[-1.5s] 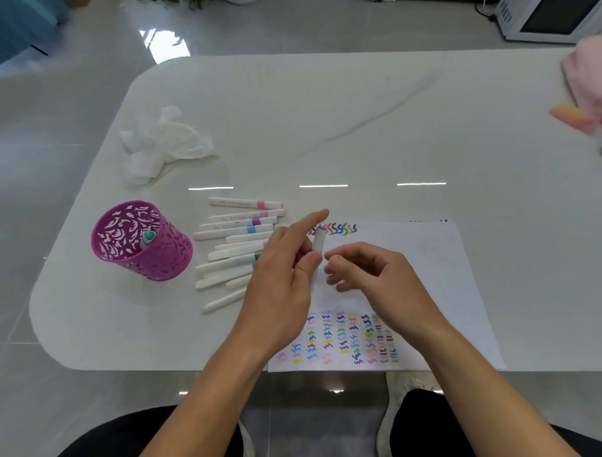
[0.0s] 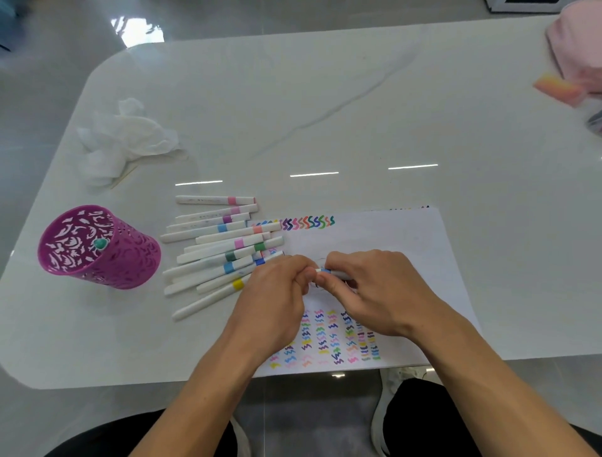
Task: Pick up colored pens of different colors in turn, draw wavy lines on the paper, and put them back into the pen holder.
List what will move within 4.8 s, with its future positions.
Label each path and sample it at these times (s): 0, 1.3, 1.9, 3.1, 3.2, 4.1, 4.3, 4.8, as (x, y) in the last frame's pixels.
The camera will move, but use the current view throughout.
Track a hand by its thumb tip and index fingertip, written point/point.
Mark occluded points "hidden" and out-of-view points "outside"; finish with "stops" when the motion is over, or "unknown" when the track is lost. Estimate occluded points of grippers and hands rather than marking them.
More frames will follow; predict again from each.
white marker with blue band: (337, 275) (354, 231) (371, 223) (372, 230) (373, 231) (384, 230) (384, 219) (372, 224)
left hand: (308, 265)/(318, 271) (320, 264)/(323, 252) (327, 265)/(331, 255) (327, 269)/(332, 257) (327, 269)/(332, 257) (326, 268)/(329, 256) (324, 277)/(328, 264) (302, 243)/(309, 232)
right hand: (314, 271)/(334, 282) (366, 234)/(345, 214) (351, 210)/(347, 203) (348, 218)/(354, 225) (349, 219)/(355, 226) (359, 214)/(366, 213) (356, 209)/(360, 201) (347, 219)/(345, 223)

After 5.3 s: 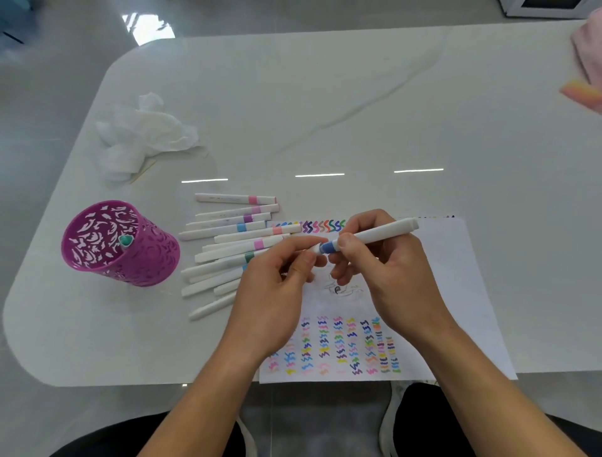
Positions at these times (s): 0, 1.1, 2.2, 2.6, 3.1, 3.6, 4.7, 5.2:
white marker with blue band: (363, 236) (341, 237) (134, 209) (131, 226) (128, 236) (124, 246) stops
white marker with dark green band: (226, 263) (226, 263) (226, 263) (226, 263) (226, 263) (247, 258) (297, 251) (334, 247)
left hand: (311, 247)/(329, 238) (301, 245)/(309, 235) (132, 207)/(124, 171) (131, 231)/(131, 201) (179, 231)/(171, 196) (249, 260)/(246, 232) (297, 253)/(305, 224) (340, 249)/(335, 229)
right hand: (340, 233)/(342, 237) (327, 242)/(323, 239) (338, 240)/(340, 239) (342, 238)/(343, 233) (343, 240)/(344, 233) (346, 240)/(347, 234) (338, 247)/(338, 244) (347, 248)/(334, 244)

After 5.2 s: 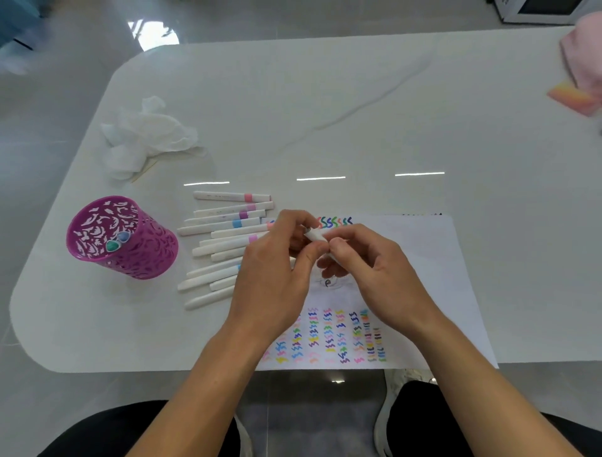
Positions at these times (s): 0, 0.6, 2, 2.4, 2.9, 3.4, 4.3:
white marker with dark green band: (322, 241) (363, 264) (392, 229) (397, 230) (389, 233) (390, 234) (399, 219)
left hand: (326, 242)/(321, 223) (335, 252)/(345, 251) (335, 267)/(335, 254) (336, 267)/(338, 255) (334, 271)/(335, 258) (336, 268)/(335, 254) (331, 260)/(330, 245)
right hand: (333, 242)/(322, 238) (339, 260)/(343, 264) (364, 219)/(366, 223) (372, 219)/(385, 223) (367, 221)/(379, 224) (364, 224)/(377, 228) (373, 209)/(377, 206)

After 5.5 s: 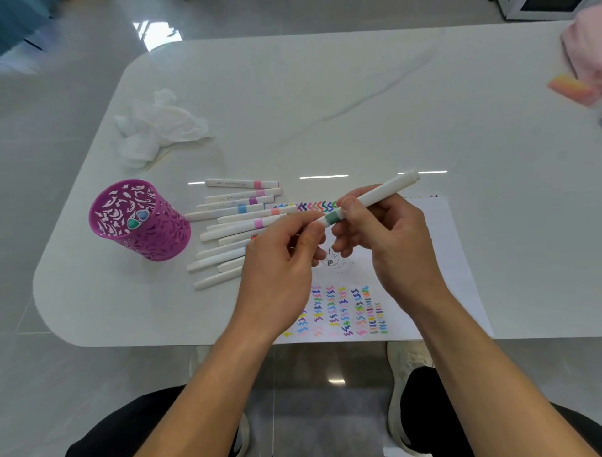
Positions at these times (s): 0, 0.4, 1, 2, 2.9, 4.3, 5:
white marker with dark green band: (363, 201) (365, 199) (343, 197) (140, 169) (149, 204) stops
white marker with yellow band: (229, 276) (229, 276) (229, 276) (229, 276) (229, 276) (267, 264) (331, 233)
left hand: (318, 220)/(329, 216) (321, 217)/(333, 214) (313, 208)/(317, 202) (134, 172)/(130, 133) (166, 213)/(143, 180) (269, 257)/(268, 247) (330, 208)/(342, 180)
right hand: (346, 201)/(340, 206) (350, 200)/(341, 206) (337, 199)/(329, 206) (352, 217)/(349, 209) (346, 216)/(343, 208) (352, 221)/(349, 213) (330, 233)/(331, 205)

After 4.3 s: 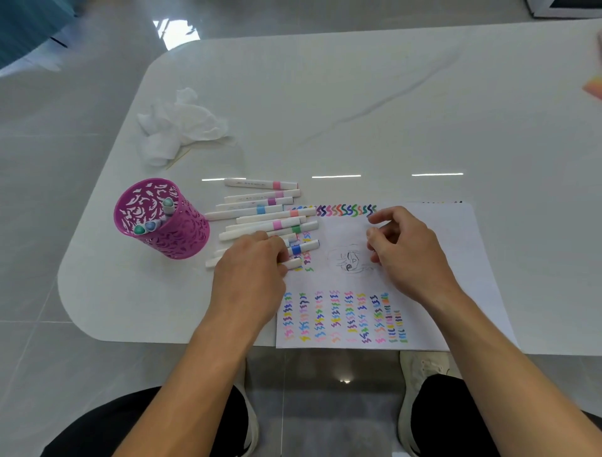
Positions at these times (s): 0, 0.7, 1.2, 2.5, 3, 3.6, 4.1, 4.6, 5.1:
white marker with yellow band: (284, 266) (359, 236) (397, 244) (415, 245) (414, 231) (433, 206) (418, 217) stops
left hand: (287, 259)/(286, 249) (352, 213)/(367, 185) (365, 242)/(371, 234) (357, 239)/(372, 235) (356, 230)/(356, 217) (357, 246)/(360, 234) stops
right hand: (373, 225)/(369, 218) (353, 239)/(353, 209) (376, 245)/(374, 245) (381, 237)/(415, 265) (411, 213)/(394, 209) (410, 192)/(396, 206) (393, 209)/(401, 214) (389, 211)/(399, 215) (387, 216)/(401, 222)

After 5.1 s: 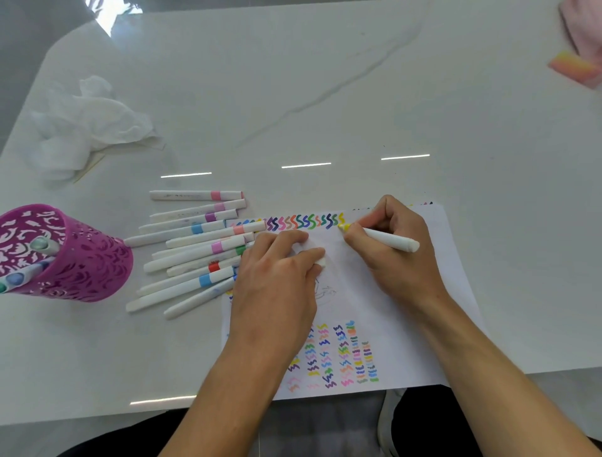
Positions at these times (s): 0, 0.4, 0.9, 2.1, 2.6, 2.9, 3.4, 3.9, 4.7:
white marker with yellow band: (383, 237) (421, 222) (406, 207) (334, 239) (322, 246) (258, 229) (68, 205) (13, 219) hidden
left hand: (318, 262)/(320, 245) (316, 265)/(318, 248) (320, 245)/(324, 227) (272, 259)/(288, 249) (274, 258)/(283, 249) (241, 243)/(234, 227) (68, 209)/(47, 173) (7, 211)/outside (23, 236)/(7, 190)
right hand: (347, 228)/(365, 233) (387, 206)/(402, 207) (373, 200)/(372, 199) (308, 240)/(299, 246) (294, 246)/(283, 246) (306, 231)/(299, 229) (310, 238)/(308, 242) (314, 236)/(308, 240) (305, 236)/(300, 240)

